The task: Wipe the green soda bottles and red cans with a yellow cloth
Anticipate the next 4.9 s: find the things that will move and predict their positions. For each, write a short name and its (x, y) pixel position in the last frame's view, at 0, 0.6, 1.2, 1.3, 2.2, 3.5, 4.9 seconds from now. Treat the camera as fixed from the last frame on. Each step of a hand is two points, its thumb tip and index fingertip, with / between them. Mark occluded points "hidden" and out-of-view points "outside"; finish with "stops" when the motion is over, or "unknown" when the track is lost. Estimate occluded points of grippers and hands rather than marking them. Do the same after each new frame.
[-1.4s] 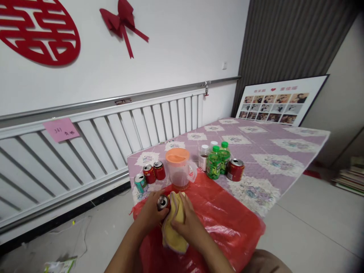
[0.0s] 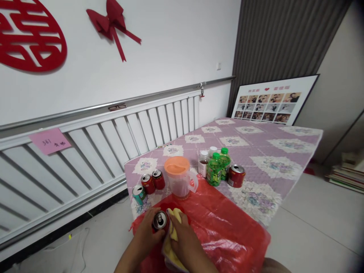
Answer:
yellow cloth: (172, 240) (173, 237) (172, 236) (172, 235) (173, 234) (178, 234) (185, 237)
left hand: (158, 233)/(162, 210) (157, 234)/(164, 208) (160, 230)/(163, 205) (159, 230)/(163, 205) (154, 232)/(161, 205) (161, 230)/(160, 206) (160, 223)/(156, 201)
right hand: (179, 242)/(168, 211) (180, 241)/(167, 210) (179, 238)/(167, 208) (179, 238)/(167, 207) (181, 238)/(167, 207) (185, 240)/(172, 208) (192, 251)/(179, 215)

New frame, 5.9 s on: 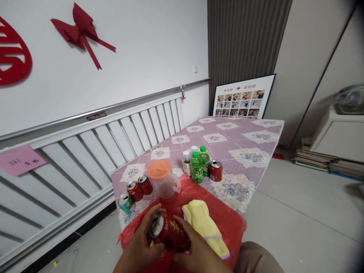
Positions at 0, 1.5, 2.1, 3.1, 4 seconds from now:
red can with gold lettering: (169, 231) (196, 202) (210, 186) (215, 182) (215, 182)
left hand: (158, 244)/(160, 207) (190, 207)/(188, 186) (206, 188)/(204, 172) (214, 185)/(213, 173) (211, 183)/(213, 171)
right hand: (175, 258)/(170, 216) (215, 205)/(212, 195) (214, 207)/(209, 204) stops

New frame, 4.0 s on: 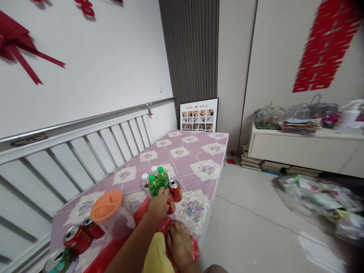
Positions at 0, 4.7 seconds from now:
red can with gold lettering: (169, 203) (164, 198)
small red soda can: (94, 227) (75, 229)
left hand: (165, 205)/(169, 190) (70, 239)/(79, 210)

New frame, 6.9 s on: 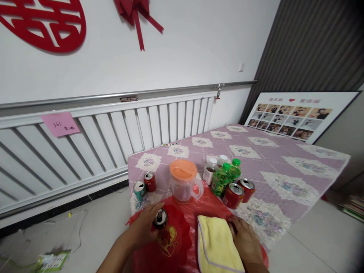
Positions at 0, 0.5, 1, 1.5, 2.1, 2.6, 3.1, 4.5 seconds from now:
left hand: (154, 232)/(165, 204) (156, 232)/(164, 205) (160, 234)/(163, 208) (163, 229)/(160, 214) (156, 232)/(160, 205) (161, 229)/(159, 212) (161, 226)/(157, 210) (162, 230)/(160, 211)

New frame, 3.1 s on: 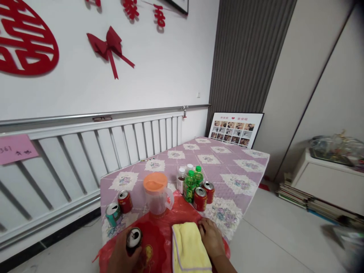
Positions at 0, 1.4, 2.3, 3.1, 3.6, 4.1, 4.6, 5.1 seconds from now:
clear pitcher with orange lid: (156, 193) hidden (168, 210) (163, 214) (159, 216) (158, 214) (155, 214) (154, 214)

